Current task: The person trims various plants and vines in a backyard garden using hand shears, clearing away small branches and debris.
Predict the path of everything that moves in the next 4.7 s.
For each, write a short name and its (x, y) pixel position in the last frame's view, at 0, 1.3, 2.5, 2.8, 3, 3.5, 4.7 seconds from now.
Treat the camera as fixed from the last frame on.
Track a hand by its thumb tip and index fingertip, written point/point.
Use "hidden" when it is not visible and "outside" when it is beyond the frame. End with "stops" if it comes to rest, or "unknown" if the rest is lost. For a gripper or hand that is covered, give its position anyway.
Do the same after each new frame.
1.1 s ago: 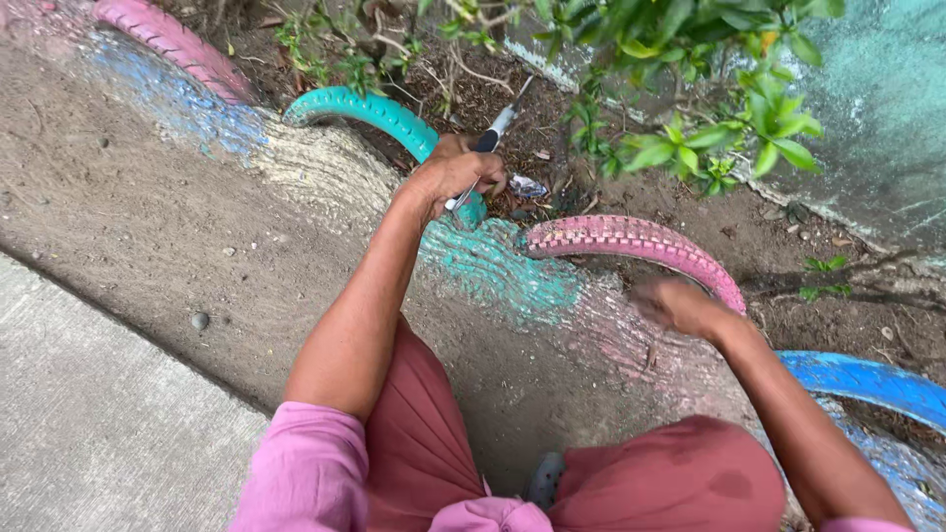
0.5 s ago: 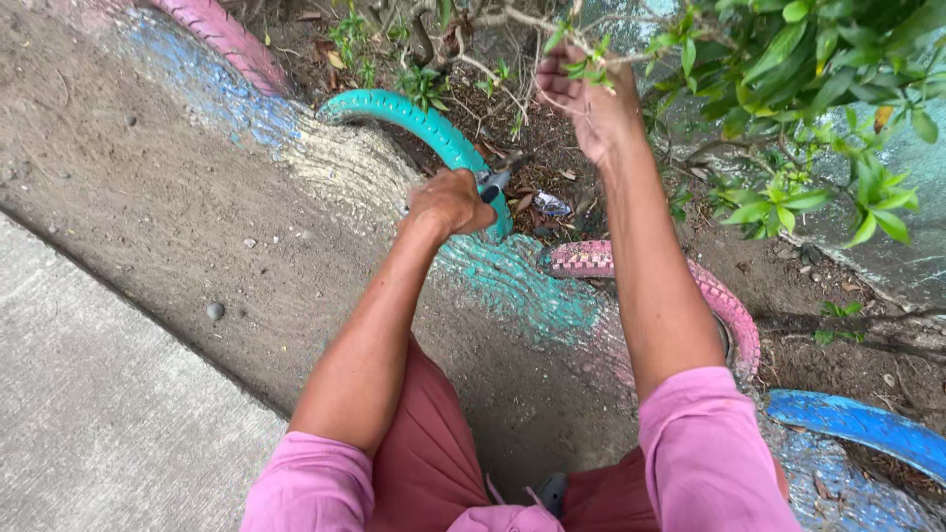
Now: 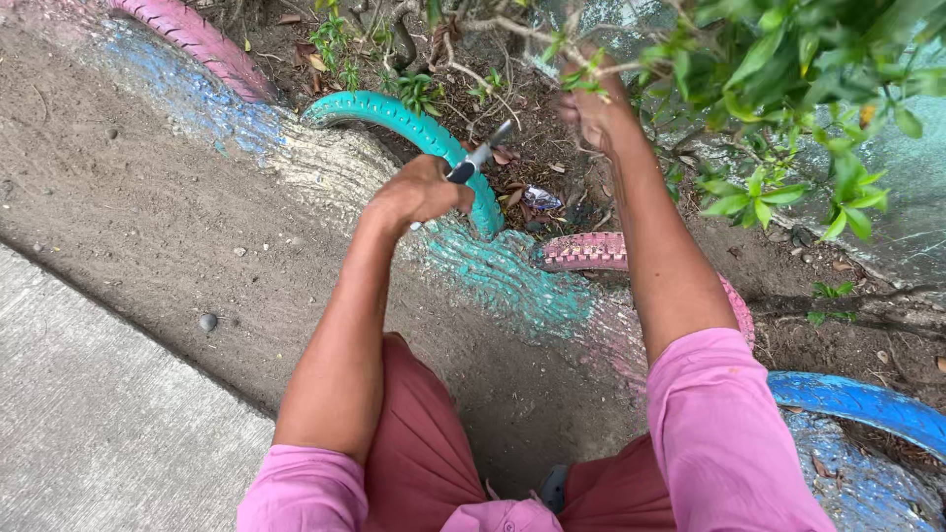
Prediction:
black and white pruning shears: (470, 164) (506, 131) (508, 171) (498, 144) (519, 145) (509, 153) (459, 186)
left hand: (464, 204)/(453, 200) (511, 143)/(511, 151) (506, 213)/(495, 194) (508, 186)/(492, 178) (527, 177)/(510, 168) (517, 184)/(510, 180) (443, 209)/(434, 196)
right hand: (567, 68)/(559, 64) (563, 120)/(554, 123) (544, 51)/(572, 25) (570, 84)/(571, 90) (569, 108)/(570, 107) (563, 117)/(563, 115) (594, 272)/(600, 278)

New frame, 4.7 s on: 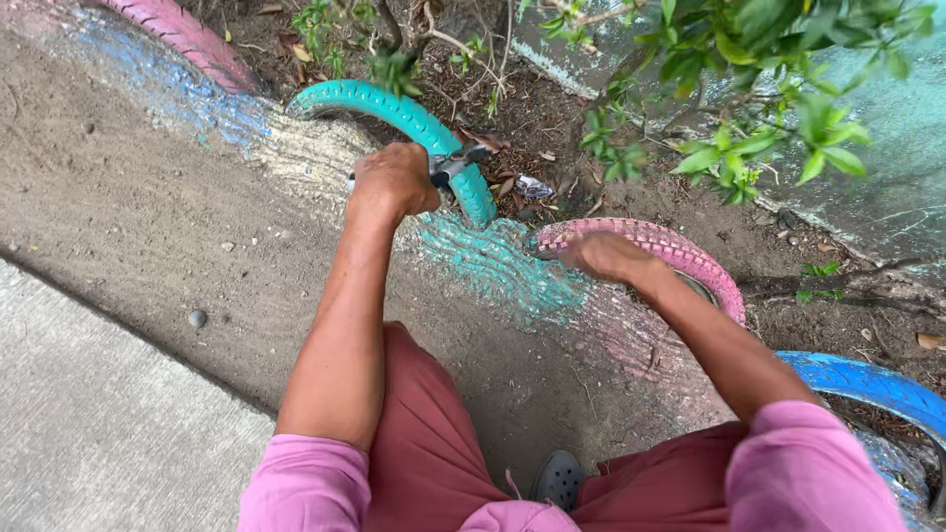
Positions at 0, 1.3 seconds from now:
black and white pruning shears: (440, 171) (456, 80)
left hand: (425, 194)/(416, 181) (471, 116)/(455, 111)
right hand: (585, 258)/(592, 264) (526, 28)/(538, 6)

